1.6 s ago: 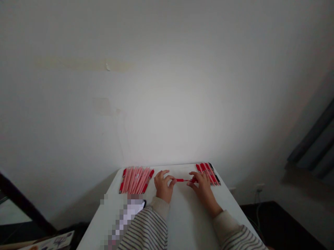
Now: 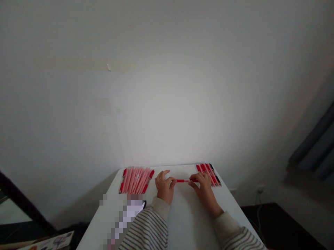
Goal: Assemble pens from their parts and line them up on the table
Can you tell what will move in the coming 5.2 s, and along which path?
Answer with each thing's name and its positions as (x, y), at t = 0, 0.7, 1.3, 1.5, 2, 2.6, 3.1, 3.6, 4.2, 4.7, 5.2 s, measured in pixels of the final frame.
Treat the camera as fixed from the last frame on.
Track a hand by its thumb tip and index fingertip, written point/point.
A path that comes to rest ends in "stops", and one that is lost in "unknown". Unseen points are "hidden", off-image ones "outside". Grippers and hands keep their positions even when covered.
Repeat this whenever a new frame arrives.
red retractable pen: (186, 181) (186, 181) (186, 182) (186, 183) (185, 181) (187, 181) (190, 178) (196, 181) stops
left hand: (174, 180)/(176, 181) (174, 180)/(176, 180) (175, 181)/(176, 182) (175, 181)/(176, 182) (172, 181)/(173, 179) (174, 181)/(175, 181) (178, 184)/(178, 182) (185, 190)/(183, 185) (188, 196)/(183, 186) stops
right hand: (190, 181)/(190, 180) (190, 182)/(190, 181) (191, 182)/(189, 181) (190, 182)/(189, 182) (189, 182)/(192, 181) (191, 180)/(192, 180) (196, 176)/(195, 175) (206, 171)/(200, 173) (208, 172)/(206, 178) stops

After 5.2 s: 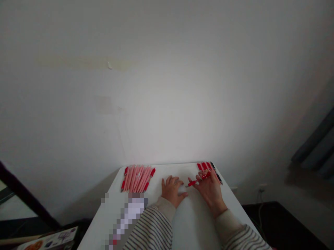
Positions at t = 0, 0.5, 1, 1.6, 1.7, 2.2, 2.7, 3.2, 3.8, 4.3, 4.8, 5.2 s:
red retractable pen: (198, 181) (199, 181) (198, 181) (198, 182) (198, 182) (201, 181) (188, 183) (185, 180) (184, 181) (190, 182) (198, 176) (201, 174)
left hand: (188, 196)/(184, 184) (187, 196)/(183, 184) (187, 196)/(184, 185) (187, 196)/(184, 184) (187, 196)/(184, 184) (180, 183)/(180, 178) (180, 181)/(181, 178) (172, 176)/(174, 175) (171, 176)/(173, 174) (178, 176)/(180, 173) (189, 169)/(191, 165) (194, 168)/(194, 164)
right hand: (210, 169)/(207, 175) (208, 170)/(207, 175) (207, 170)/(207, 175) (206, 170)/(205, 172) (202, 173)/(204, 170) (197, 174)/(199, 169) (185, 185)/(183, 182) (189, 183)/(186, 181) (191, 184)/(186, 181) (195, 186)/(193, 184) (203, 182)/(200, 180) (204, 178)/(202, 178)

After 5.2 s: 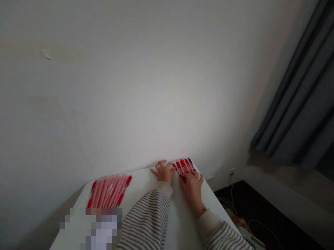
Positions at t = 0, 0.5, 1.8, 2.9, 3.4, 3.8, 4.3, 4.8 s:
red retractable pen: (180, 174) (181, 172) (179, 172) (172, 176) stops
red retractable pen: (124, 192) (124, 192) (124, 192) (124, 192) (125, 194) (132, 192) (156, 180) (168, 180)
left hand: (173, 168)/(173, 164) (175, 169)/(174, 166) (173, 169)/(173, 166) (121, 197)/(123, 196) (119, 205)/(120, 202) (123, 205)/(124, 202) (145, 188)/(145, 186) (156, 184)/(157, 183)
right hand: (182, 177)/(181, 178) (182, 176)/(180, 172) (182, 175)/(180, 171) (135, 186)/(128, 184) (131, 190)/(127, 190) (138, 188)/(134, 189) (161, 178)/(157, 176) (172, 178)/(170, 177)

